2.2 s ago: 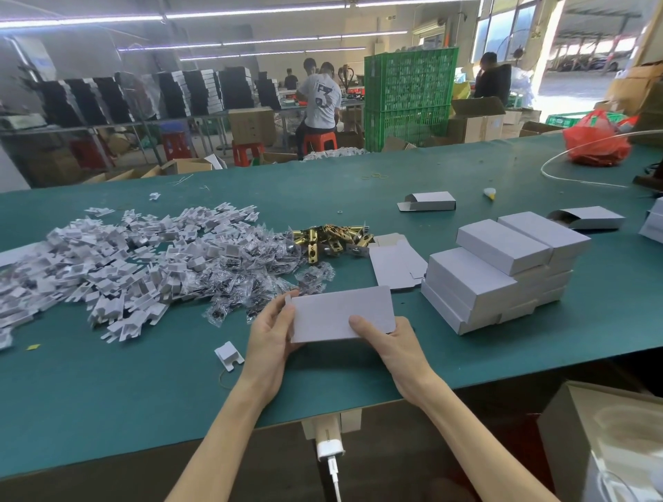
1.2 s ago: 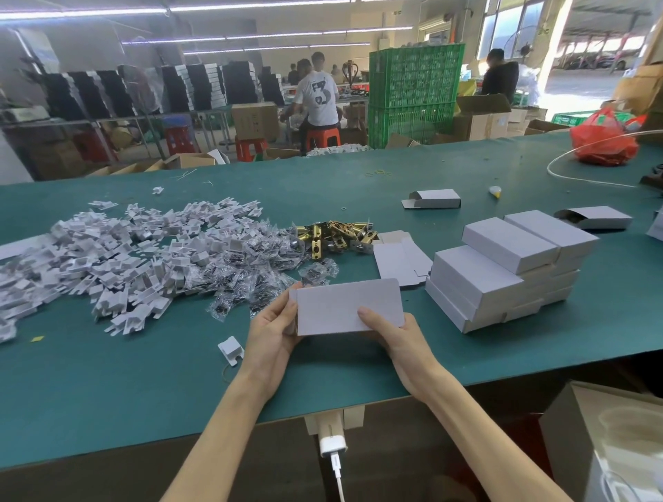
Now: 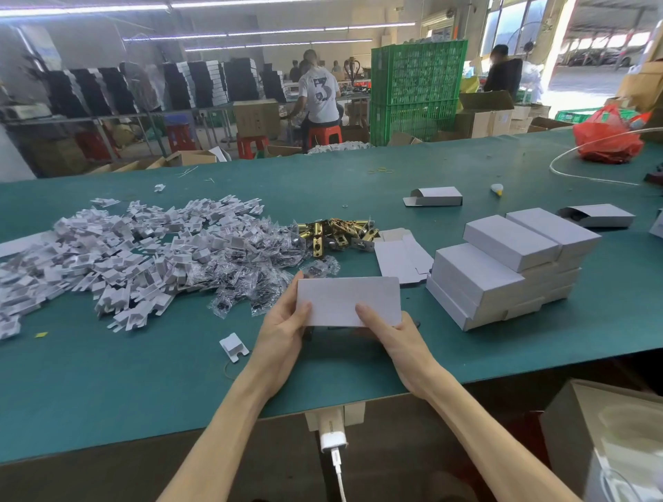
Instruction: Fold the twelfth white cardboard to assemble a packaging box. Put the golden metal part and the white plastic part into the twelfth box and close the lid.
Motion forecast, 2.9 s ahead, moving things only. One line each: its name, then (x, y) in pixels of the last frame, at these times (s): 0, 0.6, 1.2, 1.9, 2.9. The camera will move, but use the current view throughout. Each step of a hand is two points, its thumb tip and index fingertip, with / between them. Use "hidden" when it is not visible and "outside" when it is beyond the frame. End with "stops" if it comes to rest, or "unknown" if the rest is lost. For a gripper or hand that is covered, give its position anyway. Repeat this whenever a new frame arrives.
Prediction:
white cardboard box: (348, 301) (344, 305) (330, 290) (285, 287) (317, 299)
golden metal latch: hidden hidden hidden (313, 239) (328, 221)
left hand: (313, 302)/(311, 276) (310, 300)/(323, 291) (347, 325)/(337, 303) (287, 285)/(290, 286) (329, 311)/(316, 291)
right hand: (355, 305)/(348, 310) (338, 327)/(350, 286) (345, 316)/(343, 297) (318, 260)/(316, 259) (344, 205)/(342, 209)

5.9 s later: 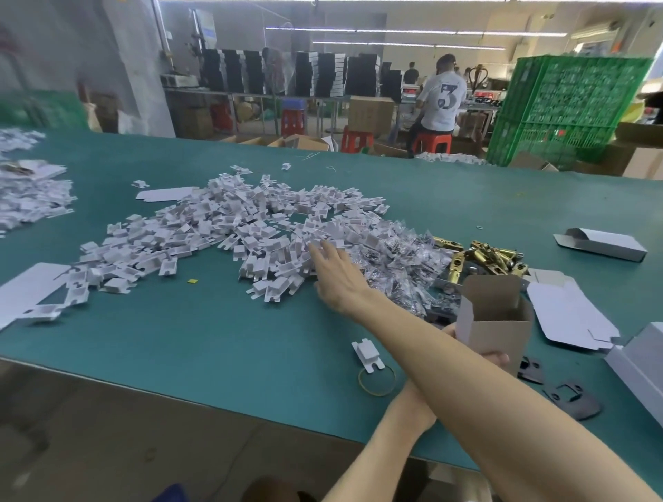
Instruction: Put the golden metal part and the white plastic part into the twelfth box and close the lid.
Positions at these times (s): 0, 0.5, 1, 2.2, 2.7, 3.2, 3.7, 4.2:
white cardboard box: hidden hidden (483, 345) (485, 351) (462, 329) (466, 329) (472, 332) (478, 335)
white plastic part: hidden (314, 251) (412, 241) hidden hidden hidden hidden hidden
black metal plate: (529, 370) (529, 370) (529, 370) (529, 370) (529, 370) (526, 364) (540, 356) (541, 278)
right hand: (326, 279)/(315, 238) (327, 265)/(313, 249) (414, 246)/(416, 230) (479, 278)/(458, 276) (513, 269)/(506, 262) (507, 369)/(506, 350) (535, 349)/(531, 346) (532, 271)/(526, 261)

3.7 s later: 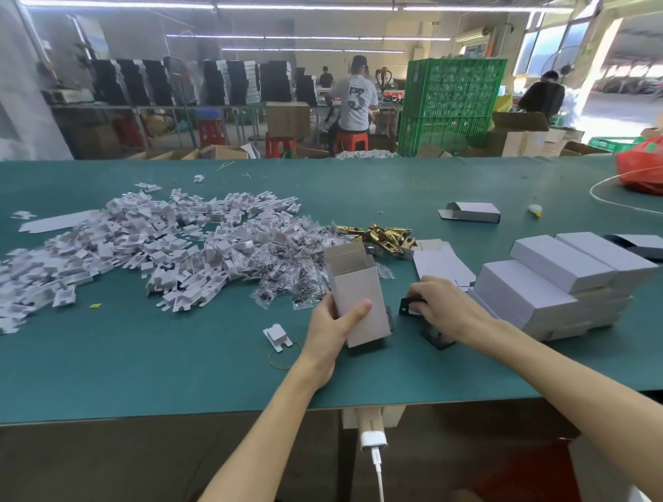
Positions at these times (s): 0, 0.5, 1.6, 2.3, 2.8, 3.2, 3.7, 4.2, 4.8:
white cardboard box: (359, 298) (362, 299) (365, 308) (362, 307) (368, 315) (369, 329) (374, 330) (356, 311) (383, 310)
black metal plate: (411, 306) (381, 241) hidden hidden hidden hidden hidden hidden hidden
left hand: (369, 302)/(357, 289) (374, 305)/(361, 290) (378, 309)/(368, 298) (367, 294)/(361, 290) (365, 300)/(348, 270) (358, 303)/(359, 293) (359, 303)/(350, 269) (327, 296)/(327, 285) (360, 303)/(355, 284)
right hand: (412, 302)/(411, 301) (383, 238)/(378, 231) (343, 272)/(355, 283) (374, 300)/(378, 270) (381, 300)/(386, 273) (382, 302)/(379, 289) (381, 300)/(389, 294) (368, 315)/(366, 288) (424, 285)/(398, 297)

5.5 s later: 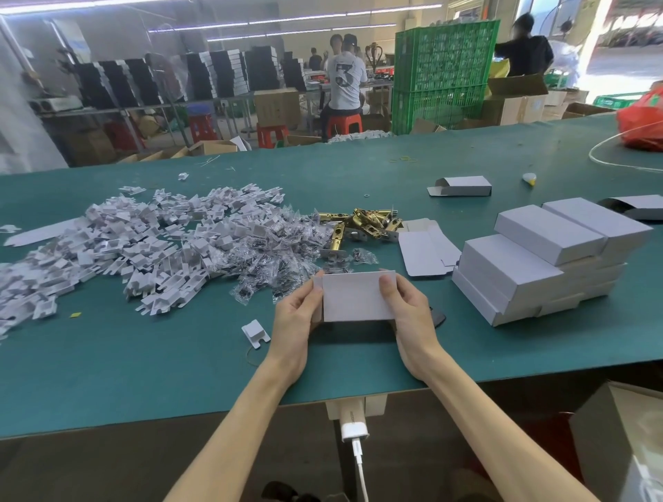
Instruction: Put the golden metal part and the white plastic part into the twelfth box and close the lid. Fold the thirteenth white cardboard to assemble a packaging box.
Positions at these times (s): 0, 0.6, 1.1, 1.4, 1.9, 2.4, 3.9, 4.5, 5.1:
white cardboard box: (356, 296) (350, 297) (348, 300) (344, 300) (343, 302) (400, 252) (513, 244) stops
white cardboard box: (428, 249) (428, 249) (428, 249) (428, 249) (428, 249) hidden (428, 239) (389, 230) (352, 273)
left hand: (320, 282)/(332, 274) (322, 288)/(328, 273) (318, 291)/(321, 275) (326, 297)/(312, 269) (322, 292)/(324, 278) (318, 282)/(341, 283) (327, 290)/(346, 299) (323, 284)/(342, 283) (325, 284)/(335, 290)
right hand: (383, 273)/(369, 282) (370, 280)/(365, 281) (363, 285)/(364, 281) (352, 292)/(375, 268) (334, 323)/(350, 266) (384, 272)/(397, 224) (429, 265)/(415, 262) (425, 204)/(419, 191) (390, 292)/(409, 260)

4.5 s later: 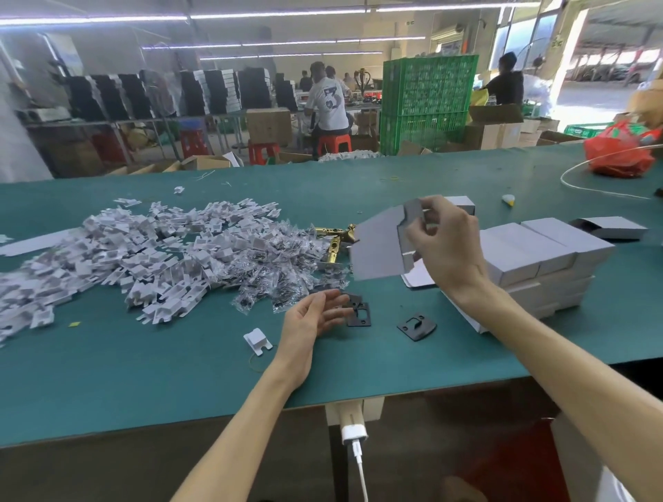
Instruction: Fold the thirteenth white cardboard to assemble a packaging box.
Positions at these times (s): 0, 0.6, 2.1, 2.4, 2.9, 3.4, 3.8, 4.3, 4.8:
white cardboard box: (385, 243) (350, 284) (335, 305) (345, 313) (354, 327) (357, 336) (360, 336) (365, 342) (353, 329)
left hand: (324, 293)/(341, 293) (327, 293)/(335, 299) (335, 298)/(334, 291) (329, 293)/(317, 278) (335, 302)/(341, 293) (339, 305)/(342, 287) (349, 311)/(350, 292) (351, 312)/(347, 291) (334, 297)/(329, 290)
right hand: (418, 221)/(413, 209) (386, 301)/(404, 272) (364, 291)/(354, 299) (356, 302)/(348, 296) (361, 300)/(361, 288) (361, 302)/(361, 297) (363, 303)/(363, 295) (365, 302)/(364, 292) (382, 286)/(365, 293)

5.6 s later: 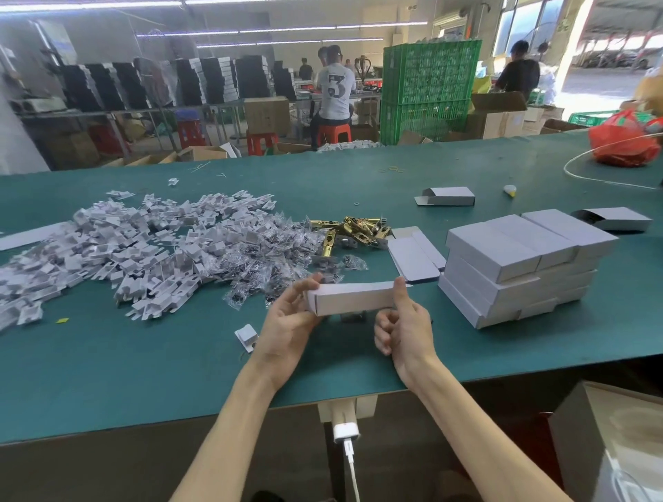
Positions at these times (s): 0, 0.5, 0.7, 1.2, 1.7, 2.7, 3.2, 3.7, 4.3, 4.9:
white cardboard box: (354, 298) (345, 301) (354, 300) (358, 297) (355, 301) (351, 304) (351, 304) (341, 292) (338, 296) (297, 279)
left hand: (330, 316)/(323, 288) (297, 289)/(304, 281) (306, 293)/(314, 285) (307, 290)/(316, 278) (315, 293)/(312, 275) (297, 292)/(313, 284) (308, 288)/(323, 287) (306, 293)/(314, 283) (327, 300)/(340, 297) (302, 285)/(313, 288)
right hand: (397, 277)/(379, 302) (356, 300)/(353, 301) (360, 296)/(361, 294) (366, 297)/(365, 288) (361, 301)/(362, 292) (356, 306)/(359, 298) (354, 305)/(357, 298) (348, 301)/(359, 282) (331, 327)/(343, 296) (344, 308)/(345, 300)

